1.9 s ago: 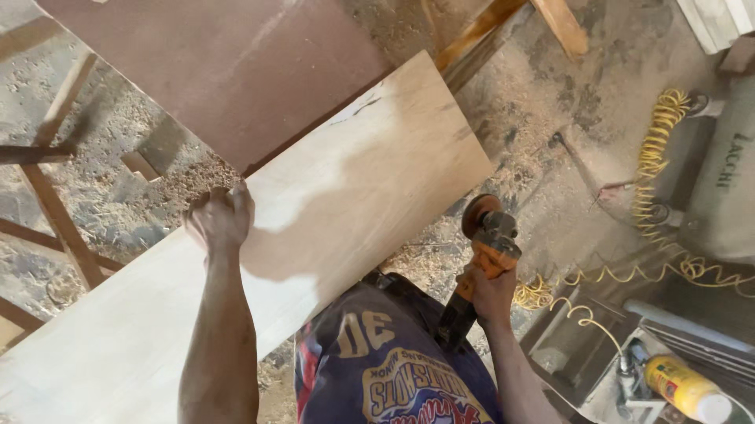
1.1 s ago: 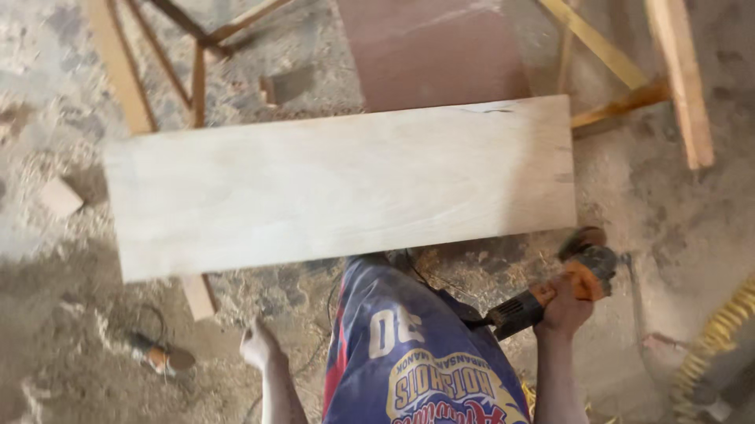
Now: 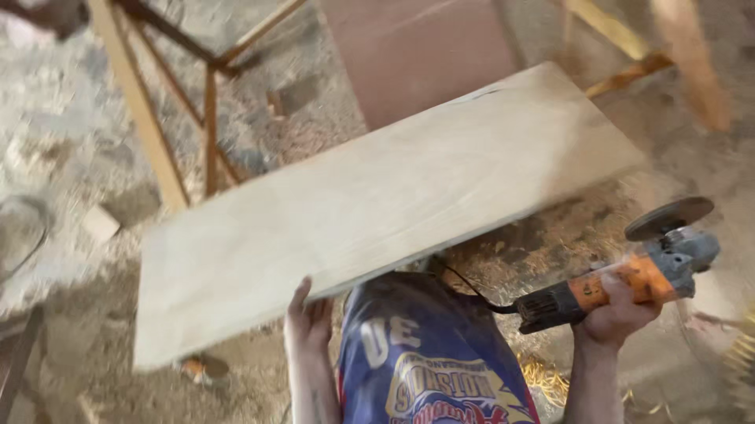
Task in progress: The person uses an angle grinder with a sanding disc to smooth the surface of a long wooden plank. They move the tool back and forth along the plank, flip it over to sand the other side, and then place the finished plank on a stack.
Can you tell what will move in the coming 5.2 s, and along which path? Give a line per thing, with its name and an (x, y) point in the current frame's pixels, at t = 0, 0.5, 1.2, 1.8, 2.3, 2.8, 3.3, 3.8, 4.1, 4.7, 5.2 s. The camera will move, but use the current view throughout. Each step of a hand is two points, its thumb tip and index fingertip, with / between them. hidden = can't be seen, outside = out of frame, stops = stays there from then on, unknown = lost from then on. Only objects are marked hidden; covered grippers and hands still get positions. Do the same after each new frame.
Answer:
long pale wooden plank: (377, 212) (373, 194) (307, 158) (315, 154) (294, 164) (324, 149) (361, 138) (341, 140) (338, 146) (269, 180) (287, 165)
orange and black angle grinder: (619, 283) (665, 288) (605, 278) (597, 290) (582, 301) (503, 301) (441, 300) (383, 271) (231, 304) (72, 338) (196, 292)
left hand: (300, 280)/(302, 272) (262, 248)/(270, 253) (381, 137)/(342, 118) (347, 160)/(317, 108) (269, 201)/(221, 162) (231, 209)/(202, 172) (123, 268)/(59, 241) (86, 285)/(19, 265) (132, 281)/(103, 257) (99, 284)/(69, 275) (108, 284)/(78, 269)
right hand: (607, 275)/(634, 257) (668, 278)/(687, 267) (611, 272)/(617, 258) (599, 283)/(604, 261) (576, 293)/(578, 272) (502, 291)/(504, 269) (428, 300)/(441, 271) (372, 279)/(376, 238) (219, 318)/(219, 270) (71, 363)/(72, 307) (186, 303)/(198, 254)

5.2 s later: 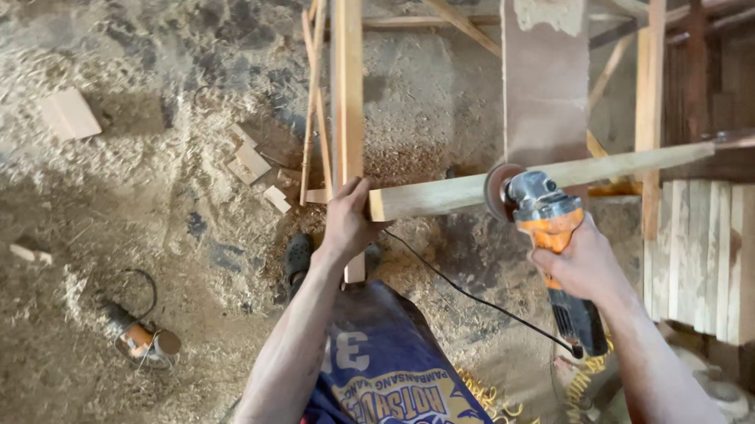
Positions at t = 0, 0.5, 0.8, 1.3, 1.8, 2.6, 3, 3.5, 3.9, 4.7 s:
long pale wooden plank: (564, 175) (570, 171) (572, 172) (569, 174) (567, 177) (577, 176) (563, 174) (596, 168) (590, 174) (582, 172)
orange and black angle grinder: (554, 247) (624, 240) (638, 227) (533, 237) (469, 260) (538, 249) (604, 241) (569, 220) (480, 228) (524, 235)
left hand: (389, 214)/(375, 190) (391, 214)/(380, 186) (388, 219)/(378, 188) (392, 219)/(379, 188) (390, 218)/(377, 188) (392, 217)/(381, 191) (392, 218)/(383, 190) (397, 215)/(385, 190) (387, 222)/(383, 187) (360, 169)/(374, 178)
right hand: (536, 253)/(549, 219) (605, 235)/(611, 221) (618, 218)/(622, 204) (516, 242)/(552, 213) (452, 283)/(482, 248) (527, 267)/(545, 224) (586, 242)/(599, 216) (549, 219)/(562, 194) (466, 241)/(496, 204) (512, 247)/(532, 210)

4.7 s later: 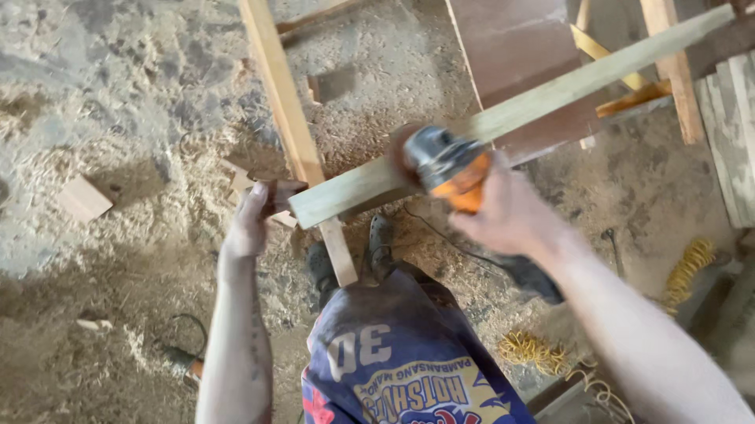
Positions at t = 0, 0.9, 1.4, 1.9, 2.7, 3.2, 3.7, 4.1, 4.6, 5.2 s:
long pale wooden plank: (519, 110) (528, 105) (521, 107) (494, 125) (506, 118) (499, 122) (512, 114) (531, 106) (529, 106) (508, 118)
orange and black angle grinder: (472, 200) (719, 80) (639, 103) (576, 132) (472, 175) (616, 136) (700, 101) (753, 69) (739, 58) (599, 106)
left hand: (272, 185)/(301, 187) (484, 105)/(457, 129) (476, 106)/(455, 126) (391, 152)/(377, 168) (279, 151)/(285, 128) (384, 152)/(355, 183) (452, 127)/(418, 150) (515, 99)/(478, 128) (517, 100)/(488, 128) (419, 137)/(404, 151)
right hand: (459, 218)/(476, 170) (694, 73)/(701, 63) (624, 108)/(649, 82) (569, 145)/(596, 114) (490, 199)/(488, 161) (595, 150)/(614, 110) (678, 99)/(691, 82) (733, 68)/(743, 53) (719, 58)/(726, 45) (583, 114)/(609, 81)

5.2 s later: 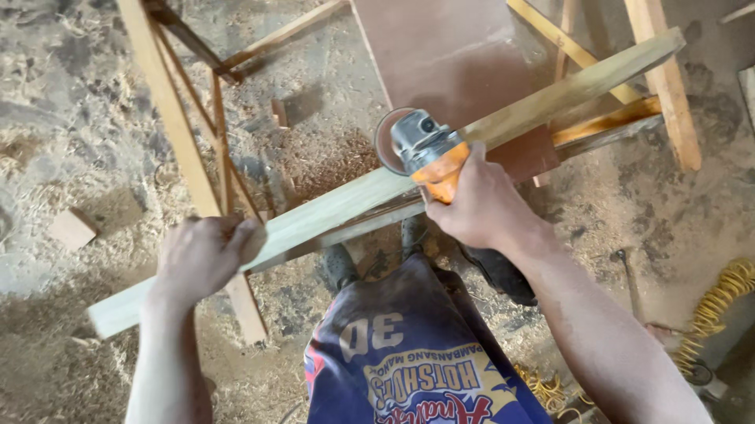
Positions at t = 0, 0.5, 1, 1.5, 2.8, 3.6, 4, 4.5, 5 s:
long pale wooden plank: (377, 188) (383, 182) (366, 196) (378, 193) (395, 175) (424, 165) (413, 175) (407, 178) (406, 179)
orange and black angle grinder: (451, 188) (349, 244) (262, 282) (169, 332) (602, 165) (735, 87) (608, 126) (514, 178) (711, 115)
left hand: (251, 225)/(250, 233) (155, 261)/(160, 276) (72, 310)/(119, 298) (63, 328)/(123, 297) (315, 220)/(295, 193) (365, 169)/(338, 195) (357, 165)/(347, 195) (357, 167)/(354, 188) (351, 168)/(347, 193)
right hand: (428, 200)/(468, 157) (338, 263)/(369, 217) (250, 305)/(278, 247) (168, 360)/(186, 301) (580, 181)/(629, 139) (698, 80)/(729, 59) (586, 133)/(617, 101) (508, 195)/(536, 163) (677, 118)/(698, 88)

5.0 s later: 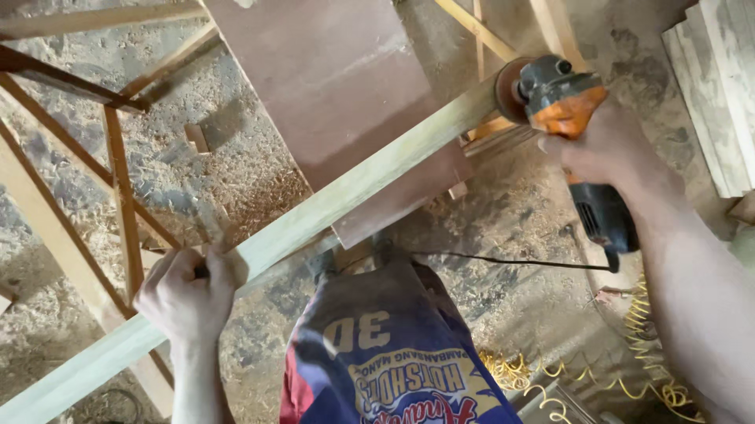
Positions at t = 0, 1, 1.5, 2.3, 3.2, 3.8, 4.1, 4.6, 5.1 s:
long pale wooden plank: (277, 239) (288, 231) (286, 228) (281, 233) (267, 240) (310, 216) (328, 207) (287, 218) (288, 230)
orange and black angle grinder: (572, 139) (415, 196) (570, 118) (388, 212) (573, 140) (540, 192) (543, 204) (541, 230) (550, 224)
left hand: (202, 244)/(205, 270) (194, 240)/(198, 278) (191, 239)/(198, 271) (191, 243)/(199, 274) (183, 251)/(192, 283) (274, 210)/(267, 230) (388, 163)/(352, 172) (384, 174)/(343, 174) (385, 185)/(349, 165)
right hand: (541, 145)/(560, 110) (416, 219)/(442, 160) (542, 122)/(566, 95) (392, 235)/(412, 186) (549, 156)/(569, 102) (532, 177)/(536, 166) (534, 191)/(539, 179) (529, 218)/(538, 204) (538, 214)/(551, 196)

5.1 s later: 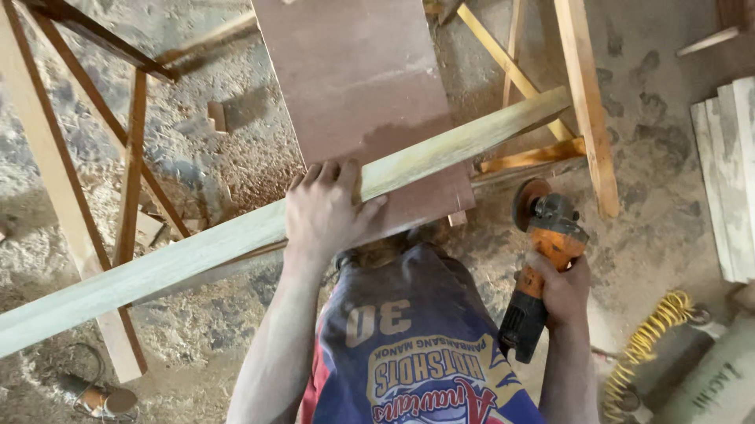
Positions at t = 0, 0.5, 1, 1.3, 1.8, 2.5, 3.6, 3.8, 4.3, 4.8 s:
long pale wooden plank: (277, 221) (348, 203) (334, 173) (298, 141) (272, 126) (302, 145) (295, 182) (295, 182) (271, 181) (270, 184)
orange and black angle grinder: (543, 269) (606, 243) (613, 228) (609, 229) (611, 241) (628, 210) (615, 191) (636, 191) (631, 156) (604, 143)
left hand: (382, 197)/(350, 170) (383, 193)/(346, 172) (362, 140)/(322, 134) (310, 47)/(288, 73) (307, 23)/(289, 52) (334, 106)/(304, 81) (296, 215)/(270, 223) (317, 285)/(312, 298) (227, 258)/(239, 270) (221, 265)/(251, 261)
right hand: (532, 256)/(549, 241) (599, 228)/(600, 218) (607, 218)/(604, 207) (601, 219)/(608, 206) (607, 223)/(614, 216) (622, 200)/(631, 190) (604, 190)/(604, 178) (628, 189)/(628, 177) (624, 159)/(628, 146) (590, 138)/(595, 123)

